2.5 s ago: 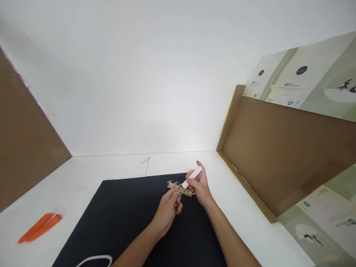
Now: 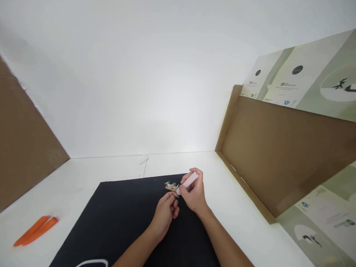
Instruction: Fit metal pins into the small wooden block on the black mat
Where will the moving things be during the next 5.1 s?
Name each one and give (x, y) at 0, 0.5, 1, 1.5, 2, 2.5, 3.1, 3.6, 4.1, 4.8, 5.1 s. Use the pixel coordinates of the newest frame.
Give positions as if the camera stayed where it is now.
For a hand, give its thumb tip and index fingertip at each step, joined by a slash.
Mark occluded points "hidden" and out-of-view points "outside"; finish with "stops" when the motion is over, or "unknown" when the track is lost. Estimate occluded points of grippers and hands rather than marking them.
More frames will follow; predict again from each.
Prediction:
right hand: (181, 188)/(190, 172) (182, 187)/(190, 172) (183, 186)/(191, 171) (183, 186)/(191, 171) (183, 185)/(192, 171) (183, 184)/(191, 170) (183, 184)/(192, 171) (183, 184)/(192, 171) (184, 182)/(193, 170) stops

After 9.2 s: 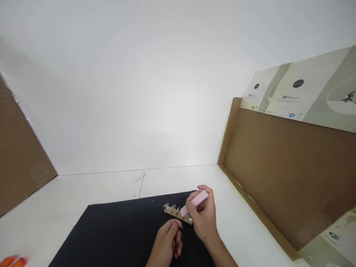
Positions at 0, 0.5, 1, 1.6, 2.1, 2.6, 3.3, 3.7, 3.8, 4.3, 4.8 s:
pink handheld tool: (195, 202) (196, 204) (194, 203) (195, 203) (196, 201) (194, 203) (193, 207) (194, 206) (193, 207) (193, 212) (194, 212)
right hand: (188, 201)/(198, 189) (189, 202)/(197, 190) (188, 202)/(197, 189) (189, 201)/(198, 189) (189, 201)/(199, 189) (188, 203)/(198, 190) (186, 207)/(193, 192) (187, 207)/(195, 192) (186, 208)/(194, 192) (187, 209)/(195, 195) (187, 210)/(196, 197)

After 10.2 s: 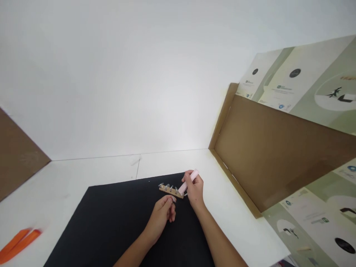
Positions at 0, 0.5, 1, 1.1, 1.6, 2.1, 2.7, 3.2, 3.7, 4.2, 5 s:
pink handheld tool: (188, 182) (187, 182) (187, 181) (185, 182) (168, 171) (169, 169) (170, 169) (170, 168) (174, 175) (171, 177) (186, 173)
small metal pin: (174, 200) (173, 199) (171, 194) (170, 193) (163, 192) (162, 186) (162, 186) (162, 186) (165, 186) (165, 188) (174, 193)
left hand: (174, 196)/(175, 202) (174, 195)/(176, 202) (171, 192)/(173, 199) (170, 191)/(172, 199) (164, 187)/(164, 194) (161, 182)/(164, 189) (163, 183)/(164, 189) (162, 181)/(163, 188) (164, 183)/(167, 190) (165, 183)/(167, 193) (173, 188)/(177, 200)
right hand: (186, 172)/(185, 175) (189, 173)/(186, 175) (188, 172)/(186, 174) (186, 172)/(184, 175) (165, 165)/(166, 167) (165, 165)/(167, 167) (166, 166)/(169, 167) (165, 167)/(169, 167) (168, 177)/(170, 175) (166, 180)/(168, 179) (180, 169)/(184, 176)

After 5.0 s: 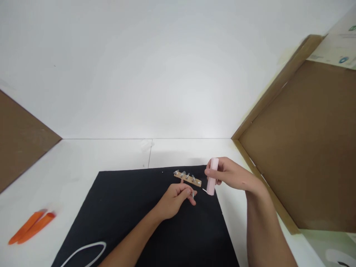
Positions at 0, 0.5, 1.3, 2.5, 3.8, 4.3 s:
pink handheld tool: (212, 176) (204, 177) (198, 166) (191, 169) (192, 165) (200, 165)
small wooden block with pins: (188, 178) (181, 174) (175, 173) stops
small metal pin: (192, 194) (189, 186) (182, 177) (181, 178) hidden hidden
left hand: (192, 188)/(196, 202) (188, 181)/(192, 193) (180, 174)/(185, 179) (181, 174)/(184, 182) (190, 187)/(191, 196) (190, 189)/(191, 197)
right hand: (205, 170)/(209, 178) (197, 160)/(198, 172) (194, 160)/(192, 167) (185, 184)/(179, 168) (187, 173)/(183, 162) (198, 174)/(192, 160)

